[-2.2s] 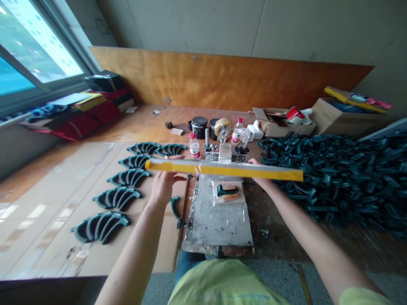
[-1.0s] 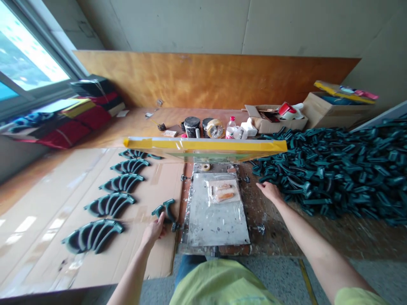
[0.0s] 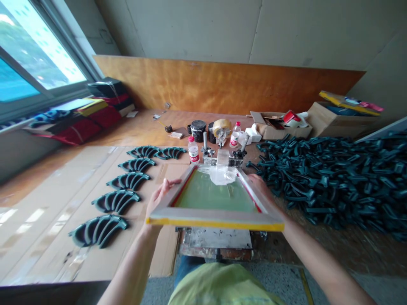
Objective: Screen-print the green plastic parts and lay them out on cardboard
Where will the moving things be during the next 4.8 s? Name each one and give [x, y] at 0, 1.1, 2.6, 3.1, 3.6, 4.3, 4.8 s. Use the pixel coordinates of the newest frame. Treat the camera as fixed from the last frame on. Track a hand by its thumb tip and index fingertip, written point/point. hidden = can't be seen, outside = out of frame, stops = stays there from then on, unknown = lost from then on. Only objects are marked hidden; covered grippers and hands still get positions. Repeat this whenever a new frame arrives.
aluminium screen-printing frame with yellow tape: [215, 193] [211, 154] [211, 154] [211, 154] [214, 200] [213, 208] [213, 208]
small squeegee: [223, 158] [226, 196] hidden hidden [222, 160] [223, 173] [227, 195]
curved green plastic part: hidden hidden [265, 184] [228, 191] hidden hidden hidden
left hand: [172, 182]/[180, 185] [186, 208]/[185, 203] unknown
right hand: [244, 181]/[239, 175] [228, 197]/[221, 197] [265, 181]/[264, 182] [235, 194]/[231, 190] [244, 178]/[239, 175] [225, 176]/[225, 175] [230, 195]/[227, 198]

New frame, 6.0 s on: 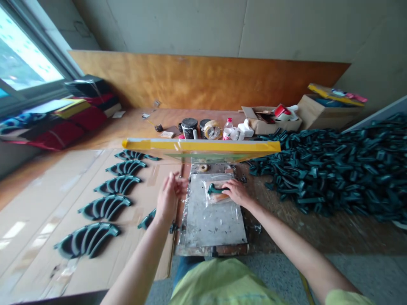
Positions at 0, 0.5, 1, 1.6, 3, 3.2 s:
aluminium screen-printing frame with yellow tape: [203, 152] [203, 152] [203, 152] [206, 192] [205, 208] [206, 181]
curved green plastic part: [216, 190] [138, 244] [151, 232] hidden [132, 236] hidden
curved green plastic part: hidden [264, 177] [231, 187] hidden hidden hidden
left hand: [175, 174]/[182, 174] [140, 242]/[149, 241] [154, 211]/[151, 226] [156, 184]/[169, 183] [171, 203]/[173, 197] [154, 174]/[169, 175]
right hand: [222, 193]/[221, 191] [264, 183]/[259, 183] [233, 189]/[231, 187] [237, 180]/[232, 172] [217, 165]/[214, 153] [236, 163]/[236, 161]

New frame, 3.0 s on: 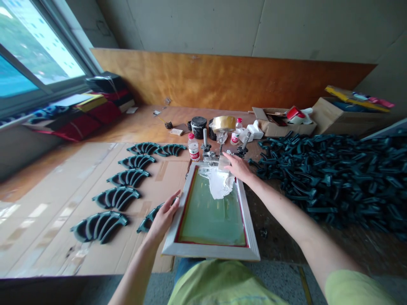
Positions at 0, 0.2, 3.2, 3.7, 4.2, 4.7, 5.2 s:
aluminium screen-printing frame with yellow tape: [214, 208] [217, 181] [229, 158] [229, 158] [229, 168] [218, 154] [217, 195]
small squeegee: [224, 163] [226, 154] stops
curved green plastic part: [174, 207] [174, 207] [171, 208] [173, 191] [174, 175] [176, 162] [176, 162]
curved green plastic part: [155, 213] [155, 213] [162, 210] hidden hidden hidden [170, 163]
curved green plastic part: [148, 220] hidden [154, 213] hidden hidden hidden [164, 163]
curved green plastic part: [142, 227] hidden [146, 219] hidden hidden hidden [159, 164]
curved green plastic part: hidden hidden [139, 229] hidden hidden hidden [154, 167]
left hand: [179, 199]/[180, 193] [166, 169]/[179, 172] [172, 216]/[162, 218] unknown
right hand: [226, 165]/[223, 152] [245, 165]/[245, 163] unknown

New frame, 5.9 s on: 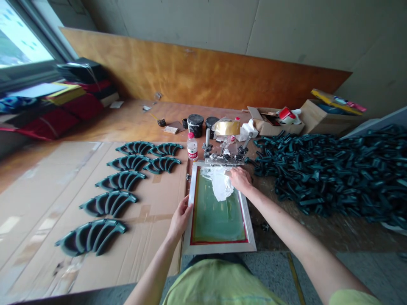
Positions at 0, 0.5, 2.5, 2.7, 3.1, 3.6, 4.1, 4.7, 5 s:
aluminium screen-printing frame with yellow tape: [219, 206] [219, 206] [219, 206] [219, 206] [221, 153] [218, 206] [219, 205] [219, 207] [225, 176]
small squeegee: [230, 176] [231, 188] hidden hidden hidden [225, 165] [233, 188] [226, 165] [227, 155]
curved green plastic part: hidden hidden [242, 186] [227, 189] [224, 192] hidden hidden hidden [229, 192]
left hand: [192, 204]/[190, 197] [193, 204]/[189, 198] [185, 176]/[184, 183] [187, 163]/[187, 169] [178, 154]/[186, 165] [193, 204]/[186, 196] [193, 204]/[188, 199] [192, 200]/[187, 193] [181, 165]/[188, 168]
right hand: [232, 177]/[231, 176] [235, 189]/[232, 192] [250, 183]/[247, 182] [234, 187]/[235, 187] [220, 201]/[217, 187] [234, 169]/[233, 158] [235, 188]/[232, 191] [227, 169]/[223, 157] [245, 168]/[244, 165]

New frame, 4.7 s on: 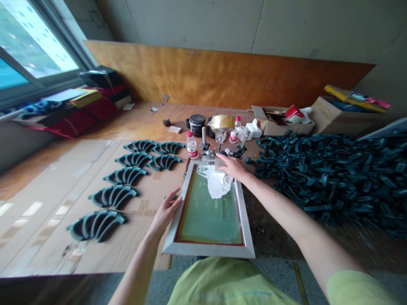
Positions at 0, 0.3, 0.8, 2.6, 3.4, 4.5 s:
aluminium screen-printing frame with yellow tape: [211, 206] [216, 174] [201, 152] [214, 193] [212, 204] [215, 152]
small squeegee: [220, 164] [222, 154] [222, 154] [222, 154] [227, 188] hidden
curved green plastic part: hidden [224, 191] [210, 202] hidden [163, 206] [163, 206]
left hand: [182, 196]/[180, 190] [168, 161]/[178, 165] [207, 201]/[211, 206] [172, 179]/[180, 181] [185, 201]/[183, 196] [174, 160]/[183, 162]
right hand: [222, 168]/[218, 156] [242, 167]/[242, 164] [217, 206]/[216, 204] [244, 173]/[240, 166] [229, 190]/[227, 193] [230, 192]/[229, 187]

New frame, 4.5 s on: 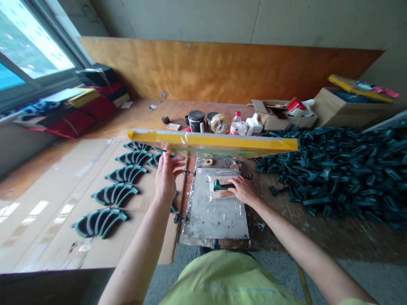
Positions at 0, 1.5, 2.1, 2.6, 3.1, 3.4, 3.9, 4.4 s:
aluminium screen-printing frame with yellow tape: [213, 148] [212, 189] [212, 201] [212, 201] [212, 181] [212, 147] stops
small squeegee: hidden [221, 152] [223, 183] [224, 189] [220, 150] hidden hidden hidden
curved green plastic part: [223, 186] hidden [154, 207] stops
curved green plastic part: hidden hidden hidden hidden hidden [222, 186] [201, 202] [217, 201]
left hand: [171, 157]/[181, 159] [168, 175]/[180, 178] [185, 199]/[184, 193] [185, 198]/[183, 193] [163, 164]/[177, 165] [167, 156]/[179, 156] [205, 201]/[207, 205] [219, 200]/[223, 206]
right hand: [230, 189]/[229, 183] [240, 175]/[236, 172] [228, 184]/[223, 187] [224, 187]/[220, 189] [241, 156]/[241, 152] [227, 188]/[229, 183] [211, 213]/[212, 209] [269, 172]/[262, 169]

